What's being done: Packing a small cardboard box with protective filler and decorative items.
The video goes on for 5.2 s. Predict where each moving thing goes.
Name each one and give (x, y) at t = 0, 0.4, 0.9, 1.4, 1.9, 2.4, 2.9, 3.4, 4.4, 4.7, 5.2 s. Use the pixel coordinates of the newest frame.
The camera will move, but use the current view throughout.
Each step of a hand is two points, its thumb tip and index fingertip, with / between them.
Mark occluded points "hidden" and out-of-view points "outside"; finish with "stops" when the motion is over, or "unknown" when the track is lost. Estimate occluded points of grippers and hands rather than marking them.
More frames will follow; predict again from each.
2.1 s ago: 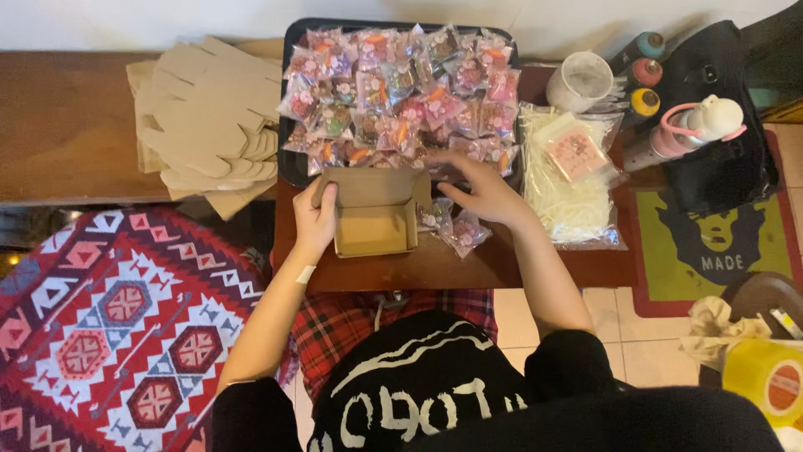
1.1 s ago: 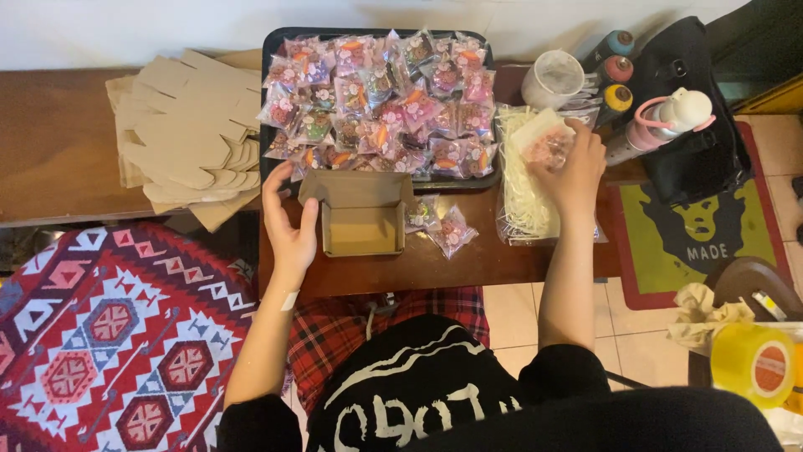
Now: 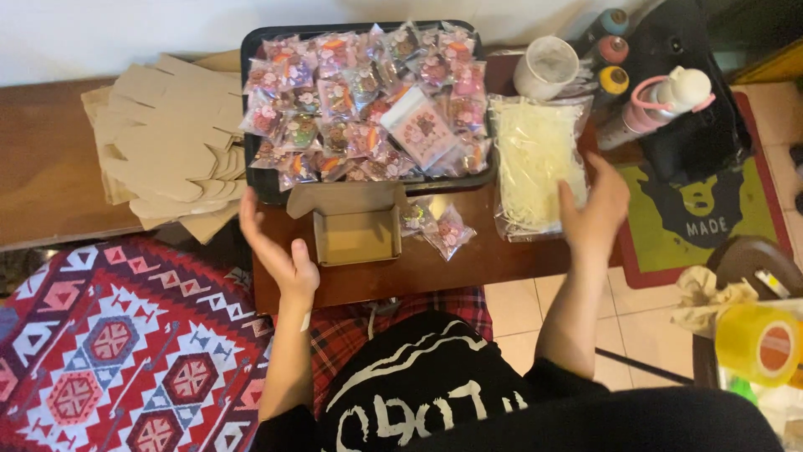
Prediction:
clear bag of shredded paper: (538, 166) (554, 175) (538, 176) (519, 165) (514, 158) (520, 159) (526, 155) (529, 155) (511, 174) (511, 185) (507, 193)
left hand: (297, 235)/(246, 197) (466, 249)/(470, 241) (486, 222)/(486, 206) (477, 209)/(481, 180) (471, 206)/(463, 165) (471, 207)/(466, 167) (471, 195)/(466, 163) (481, 200)/(475, 169) (480, 241)/(479, 230) (472, 256)/(473, 251) (465, 267)/(465, 264)
right hand: (562, 186)/(594, 159) (576, 214)/(584, 204) (538, 226)/(572, 202) (480, 225)/(494, 213) (491, 213)/(486, 200) (481, 213)/(487, 204) (477, 218)/(482, 206) (485, 229)/(488, 220) (485, 241)/(487, 230) (490, 249)/(490, 246) (497, 254)/(496, 255)

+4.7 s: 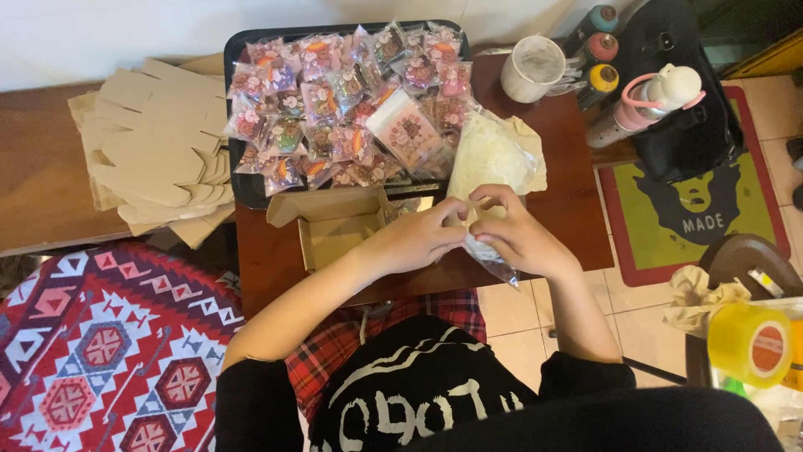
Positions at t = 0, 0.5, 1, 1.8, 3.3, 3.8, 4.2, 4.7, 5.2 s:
clear bag of shredded paper: (487, 173) (480, 182) (486, 176) (473, 184) (493, 184) (493, 181) stops
left hand: (457, 248)/(458, 243) (450, 259)/(449, 256) (454, 238)/(444, 216) (446, 233)/(442, 227) (428, 197)/(427, 186) (433, 200)/(425, 186) (441, 200)/(423, 175) (425, 198)/(421, 183) (417, 208)/(424, 188)
right hand: (474, 240)/(475, 237) (480, 244)/(480, 246) (455, 233)/(458, 221) (456, 221)/(453, 218) (492, 180)/(489, 171) (466, 174)/(464, 166) (444, 195)/(444, 180) stops

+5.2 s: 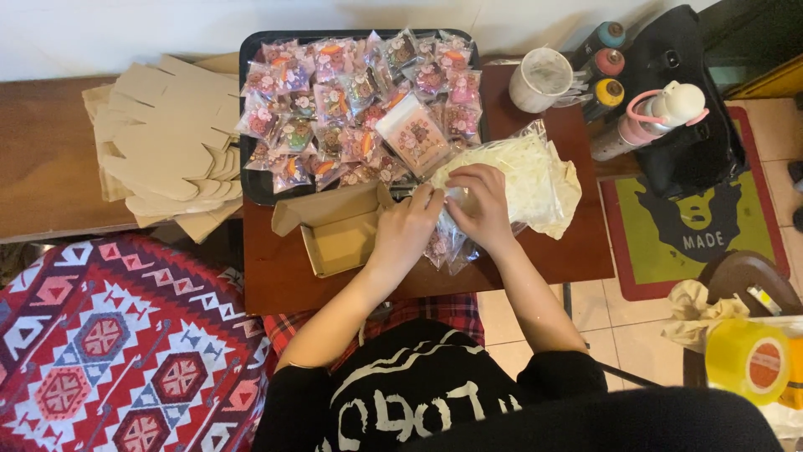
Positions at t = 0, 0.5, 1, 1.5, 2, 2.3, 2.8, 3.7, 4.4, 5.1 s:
clear bag of shredded paper: (504, 183) (503, 189) (504, 187) (501, 186) (497, 186) (495, 187) (494, 193) (496, 194) (492, 194) (507, 191)
bunch of white paper shreds: hidden (426, 190) (409, 196) (389, 207) (386, 216) (375, 223) (367, 222) (377, 221) (386, 214) (378, 212)
left hand: (424, 209)/(433, 190) (410, 200)/(406, 192) (378, 215)/(375, 211) (353, 229)/(349, 226) (356, 238)/(358, 219) (337, 251)/(340, 232) (318, 249)/(322, 229) (359, 250)/(348, 214) (369, 226)/(377, 209) (333, 229)/(336, 215)
right hand: (447, 199)/(451, 186) (445, 195)/(451, 178) (444, 194)/(448, 179) (436, 199)/(441, 181) (412, 204)/(411, 184) (408, 214)/(411, 196) (414, 213)/(418, 195) (410, 205)/(405, 187) (414, 212)/(400, 194) (430, 196)/(429, 184)

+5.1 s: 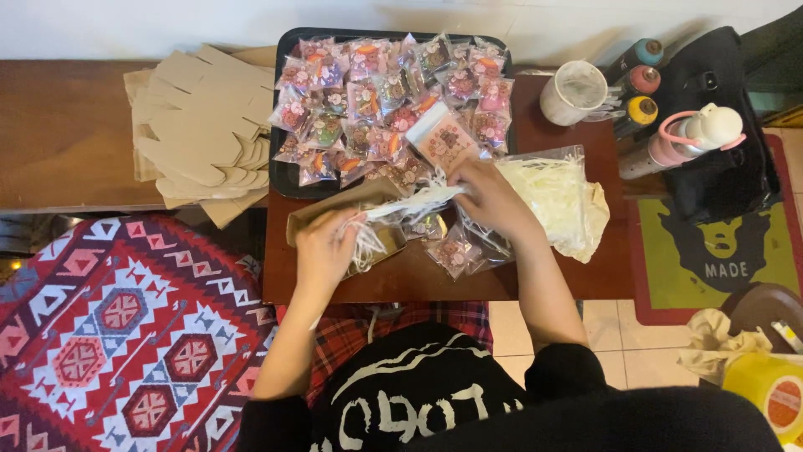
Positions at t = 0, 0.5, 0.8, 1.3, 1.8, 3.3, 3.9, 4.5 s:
small open cardboard box: (354, 226) (354, 226) (354, 226) (354, 226) (354, 226) (346, 213) (368, 216) (353, 214)
bunch of white paper shreds: (399, 211) (400, 208) (396, 215) (396, 213) (395, 216) (353, 221) (372, 227) (376, 223)
left hand: (353, 224)/(357, 211) (354, 234)/(360, 214) (377, 250)/(367, 207) (355, 234)/(360, 228) (371, 242)/(374, 231) (350, 232)/(352, 222) (370, 248)/(368, 237) (378, 239)/(367, 227)
right hand: (452, 200)/(452, 187) (449, 208)/(444, 169) (443, 208)/(432, 170) (446, 207)/(436, 169) (432, 198)/(424, 192) (375, 237)/(367, 229) (386, 246)/(386, 236) (473, 207)/(466, 187)

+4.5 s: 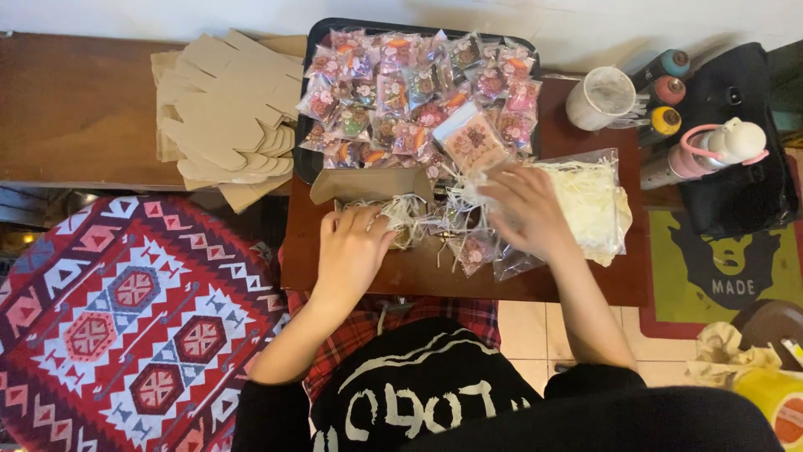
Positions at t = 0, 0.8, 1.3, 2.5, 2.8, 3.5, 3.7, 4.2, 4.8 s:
small open cardboard box: (373, 207) (375, 216) (375, 216) (375, 216) (375, 216) (343, 243) (339, 239) (338, 223) (338, 227)
bunch of white paper shreds: (395, 217) (381, 227) stops
small tuft of white paper shreds: hidden hidden hidden (474, 218) (471, 212) (410, 219) (387, 213) (385, 204) (385, 217)
left hand: (392, 235)/(382, 223) (499, 246)/(497, 213) (488, 235)/(492, 208) (459, 223)/(453, 225) (445, 201)/(445, 202) (376, 231)/(376, 225) (368, 243)/(376, 234) (370, 228)/(373, 201) (361, 238)/(374, 218)
right hand: (489, 209)/(484, 189) (516, 215)/(532, 176) (506, 192)/(498, 188) (504, 195)/(493, 188) (508, 189)/(496, 185) (500, 194)/(490, 186) (469, 223)/(470, 192) (458, 225)/(485, 220) (464, 192)/(470, 184)

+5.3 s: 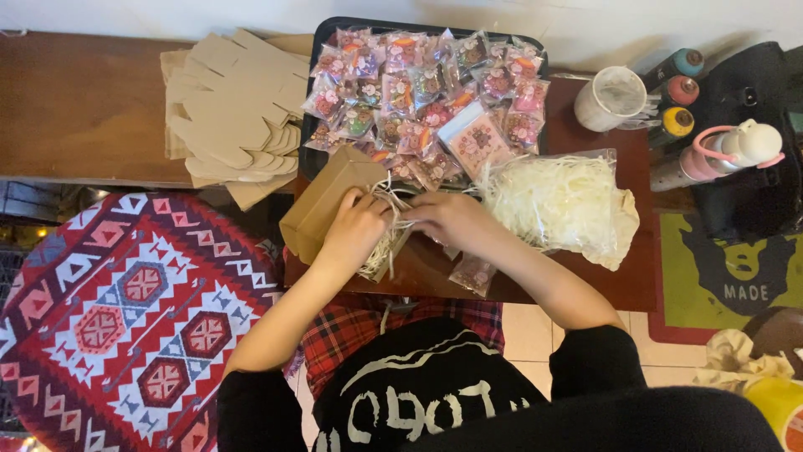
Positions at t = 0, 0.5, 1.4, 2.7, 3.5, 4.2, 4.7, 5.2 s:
small open cardboard box: (349, 216) (354, 232) (340, 211) (352, 220) (343, 211) (374, 213) stops
bunch of white paper shreds: (379, 245) (381, 246) (370, 236) (367, 222) (359, 221) (383, 231) (390, 220) (385, 221)
left hand: (377, 221)/(389, 215) (364, 245)/(384, 222) (366, 231)/(379, 173) (387, 268)/(385, 235) (363, 245)/(356, 208) (385, 241)/(384, 231) (376, 223)/(376, 210) (398, 259)/(394, 243)
right hand: (417, 235)/(398, 208) (395, 244)/(391, 241) (380, 247)/(370, 228) (399, 251)/(415, 187) (384, 228)/(380, 219) (403, 244)/(392, 223) (434, 203)/(437, 177) (408, 231)/(406, 226)

